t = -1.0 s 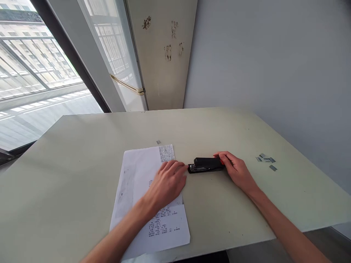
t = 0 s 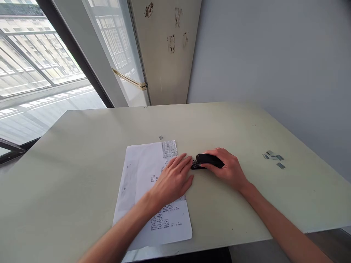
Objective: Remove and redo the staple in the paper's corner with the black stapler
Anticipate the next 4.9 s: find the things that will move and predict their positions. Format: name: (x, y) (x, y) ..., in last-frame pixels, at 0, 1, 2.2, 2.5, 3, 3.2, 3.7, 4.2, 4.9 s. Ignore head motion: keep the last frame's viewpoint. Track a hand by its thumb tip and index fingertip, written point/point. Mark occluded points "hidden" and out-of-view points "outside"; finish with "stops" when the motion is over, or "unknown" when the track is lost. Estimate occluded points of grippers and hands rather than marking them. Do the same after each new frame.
black stapler: (208, 161) (214, 163) (217, 163) (217, 163) (218, 163) (218, 162) (218, 167) (215, 172) (216, 169)
small staple strip: (161, 137) (161, 137) (181, 146) (188, 163) (191, 165) (191, 165) hidden hidden hidden
left hand: (192, 177)/(196, 162) (190, 169)/(187, 167) (179, 145)/(181, 147) (190, 159)/(192, 157) (193, 165)/(191, 164) (194, 167)/(192, 165) (192, 181)/(190, 177) (205, 179)/(194, 175) (169, 143)/(165, 142)
right hand: (202, 163)/(203, 156) (216, 164)/(215, 160) (219, 164)/(217, 159) (218, 164)/(217, 159) (219, 164)/(217, 159) (219, 164)/(217, 159) (219, 168)/(216, 162) (216, 174)/(215, 167) (217, 171)/(216, 166)

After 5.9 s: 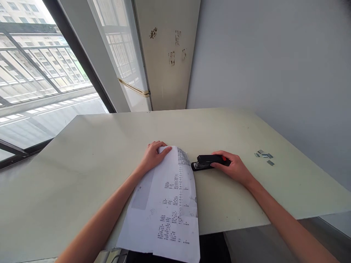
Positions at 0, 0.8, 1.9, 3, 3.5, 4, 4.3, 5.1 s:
black stapler: (211, 162) (211, 161) (214, 160) (208, 161) (208, 161) (206, 161) (206, 162) (203, 164)
printed white paper sheets: (163, 202) (156, 202) (178, 199) (171, 195) (169, 192) stops
left hand: (171, 147)/(168, 151) (181, 154)/(176, 157) (187, 159)/(187, 149) (192, 189)/(196, 171) stops
right hand: (211, 163)/(211, 158) (211, 162)/(210, 157) (211, 161)/(211, 157) (199, 145)/(195, 145) (199, 145)/(195, 146) (198, 147)/(193, 148) (197, 148)/(193, 149) (198, 150)/(194, 149)

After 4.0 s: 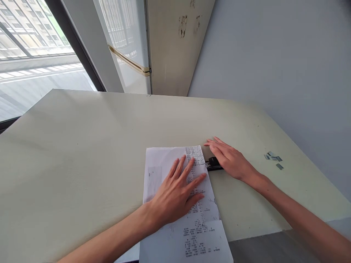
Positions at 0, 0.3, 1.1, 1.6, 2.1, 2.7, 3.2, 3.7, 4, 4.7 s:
black stapler: (218, 164) (218, 164) (214, 165) (212, 165) (212, 165) (222, 160) (220, 164) (211, 152) (196, 140) (205, 141)
printed white paper sheets: (182, 204) (182, 204) (182, 204) (182, 204) (182, 204) (182, 204) (182, 204) (160, 217) (157, 215) (250, 227)
left hand: (203, 196)/(208, 176) (202, 195)/(207, 176) (202, 195)/(206, 176) (201, 195)/(205, 175) (200, 194)/(205, 174) (200, 194)/(205, 174) (194, 200)/(202, 177) (143, 169)/(138, 151) (144, 158)/(130, 152) (204, 148)/(205, 132)
right hand: (211, 146)/(202, 146) (210, 148)/(201, 147) (209, 149)/(202, 147) (208, 150)/(201, 145) (207, 150)/(201, 145) (205, 150)/(199, 143) (222, 170)/(217, 155) (215, 154)/(210, 144) (201, 144)/(197, 130) (254, 223)/(254, 200)

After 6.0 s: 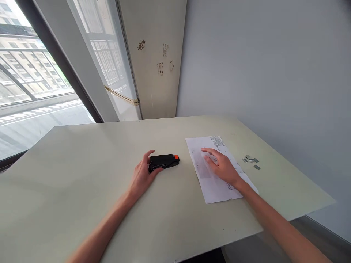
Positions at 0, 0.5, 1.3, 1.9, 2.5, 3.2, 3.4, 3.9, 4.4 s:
black stapler: (163, 162) (166, 164) (167, 163) (167, 163) (167, 162) (163, 166) (166, 161) (167, 161) (170, 157)
left hand: (161, 166)/(155, 152) (160, 171)/(156, 154) (138, 156)/(142, 151) (134, 148)/(140, 151) (132, 148)/(144, 152) (131, 158)/(137, 154) (133, 157)/(137, 156) (152, 164)/(155, 157) (145, 163)/(148, 161)
right hand: (206, 157)/(201, 151) (177, 152)/(173, 156) (177, 152)/(171, 157) (170, 163)/(170, 160) (169, 161)/(173, 165) (167, 159)/(168, 167) (169, 156)/(171, 159) (170, 157)/(172, 159) (171, 158)/(174, 155)

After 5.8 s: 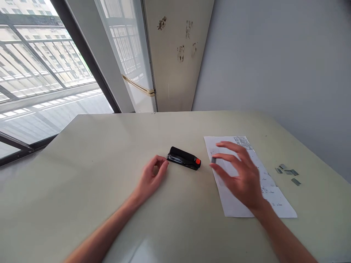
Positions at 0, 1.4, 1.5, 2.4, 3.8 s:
black stapler: (184, 159) (157, 127) (156, 130) stops
printed white paper sheets: (245, 175) (245, 175) (245, 175) (245, 175) (168, 196)
left hand: (169, 162)/(169, 166) (153, 136)/(144, 129) (151, 139)/(143, 133) (155, 149)/(153, 149) (153, 182)/(157, 176)
right hand: (214, 164)/(212, 160) (323, 167)/(308, 163) (314, 165)/(305, 162) (261, 158)/(258, 149) (178, 133)/(175, 132)

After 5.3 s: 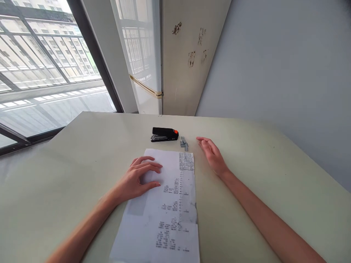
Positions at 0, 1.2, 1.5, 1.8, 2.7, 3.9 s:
black stapler: (165, 134) (165, 134) (165, 132) (181, 130) (234, 174) (227, 173)
printed white paper sheets: (162, 202) (162, 195) stops
left hand: (160, 183)/(160, 175) (166, 133)/(162, 125) (167, 131)/(161, 128) (183, 131)/(177, 124) (236, 177)/(231, 168) (218, 178)/(214, 173)
right hand: (204, 141)/(198, 140) (231, 152)/(227, 152) (232, 151)/(228, 151) (233, 151)/(228, 151) (240, 151)/(233, 154) (235, 153)/(227, 156)

